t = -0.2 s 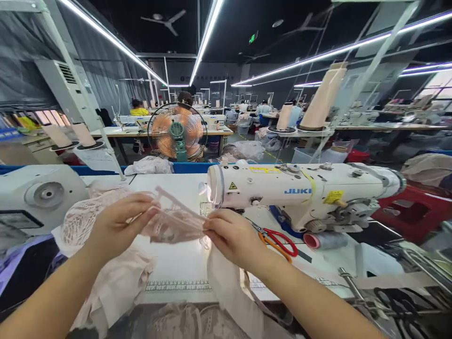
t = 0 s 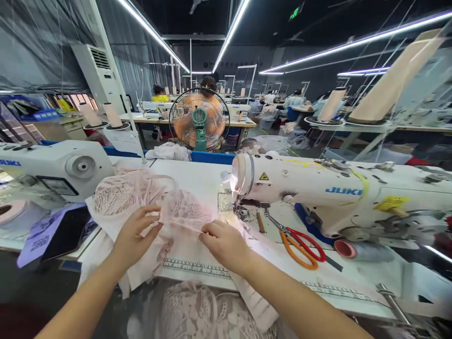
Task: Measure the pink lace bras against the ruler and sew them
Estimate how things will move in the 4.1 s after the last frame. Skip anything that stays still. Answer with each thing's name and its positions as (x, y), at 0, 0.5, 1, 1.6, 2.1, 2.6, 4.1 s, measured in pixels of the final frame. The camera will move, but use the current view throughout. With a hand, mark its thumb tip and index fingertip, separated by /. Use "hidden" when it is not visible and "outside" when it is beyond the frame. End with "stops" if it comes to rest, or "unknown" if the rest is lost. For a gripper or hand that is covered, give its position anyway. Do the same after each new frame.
pink lace bra: (185, 213) (181, 235) (187, 230) (189, 232) (188, 233) stops
left hand: (158, 223)/(163, 221) (181, 278)/(192, 267) (183, 266)/(196, 259) (187, 271)/(202, 265) (186, 271)/(201, 266) (165, 256)/(172, 254) (165, 257)/(156, 257)
right hand: (208, 235)/(204, 243) (197, 259)/(193, 262) (201, 258)/(198, 259) (209, 262)/(206, 264) (207, 266)/(202, 266) (207, 265)/(201, 271) (203, 266)/(199, 273)

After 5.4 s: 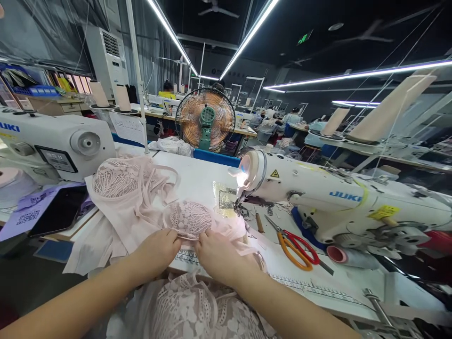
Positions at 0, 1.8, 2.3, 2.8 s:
pink lace bra: (192, 219) hidden hidden (269, 283)

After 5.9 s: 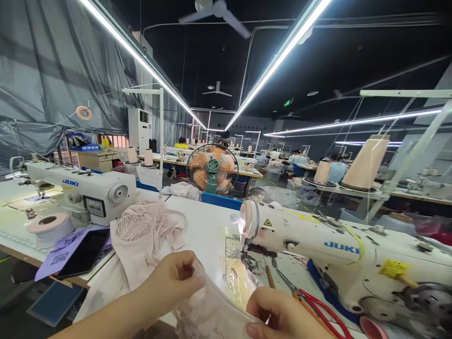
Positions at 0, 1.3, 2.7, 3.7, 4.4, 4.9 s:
pink lace bra: (208, 313) (220, 283) (203, 274) stops
left hand: (210, 282)/(199, 279) (201, 241)/(200, 245) (176, 291)/(178, 301) (173, 284)/(175, 293) (172, 296)/(174, 292) (170, 298)/(174, 293)
right hand: (252, 330)/(252, 327) (245, 269)/(243, 275) (218, 306)/(212, 315) (213, 312)/(208, 319) stops

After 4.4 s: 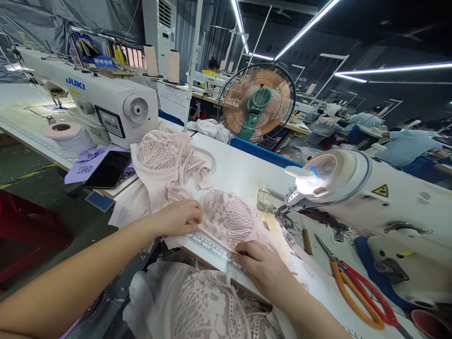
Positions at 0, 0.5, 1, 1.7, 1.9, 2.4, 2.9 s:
pink lace bra: (229, 218) (230, 219) (229, 218) (228, 218) (228, 218) (228, 219) (264, 253)
left hand: (196, 229)/(198, 227) (194, 230)/(198, 227) (194, 232)/(204, 227) (187, 229)/(196, 232) (188, 228)/(196, 232) (189, 233)/(197, 233) (253, 263)/(266, 257)
right hand: (244, 258)/(232, 260) (244, 258)/(233, 260) (241, 257)/(233, 263) (243, 256)/(232, 263) (244, 258)/(232, 262) (243, 265)/(235, 266) (285, 281)/(282, 285)

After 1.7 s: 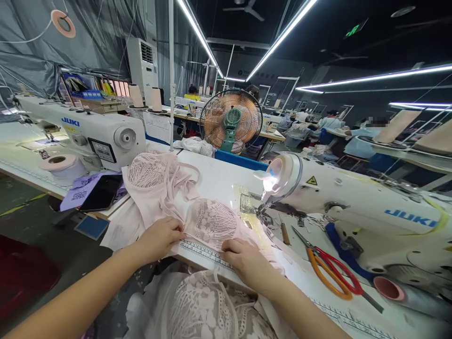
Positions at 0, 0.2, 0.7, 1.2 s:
pink lace bra: (213, 222) (213, 222) (214, 223) (234, 241)
left hand: (178, 237)/(187, 240) (179, 237)/(187, 239) (180, 241)/(187, 240) (226, 250)/(236, 244)
right hand: (229, 254)/(221, 262) (229, 255)/(221, 262) (230, 262)/(223, 265) (252, 261)/(246, 262)

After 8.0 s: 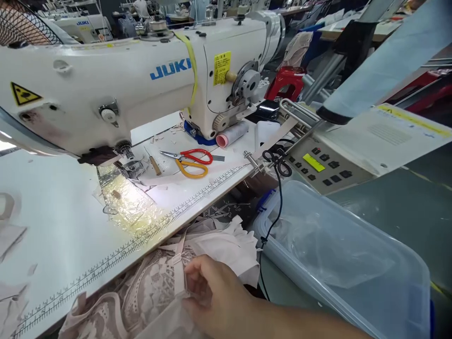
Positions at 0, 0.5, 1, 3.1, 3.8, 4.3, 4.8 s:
pink lace bra: (166, 320) outside outside outside outside outside outside
right hand: (189, 307)/(185, 281) (228, 274)/(214, 268) (231, 267)/(218, 262) unknown

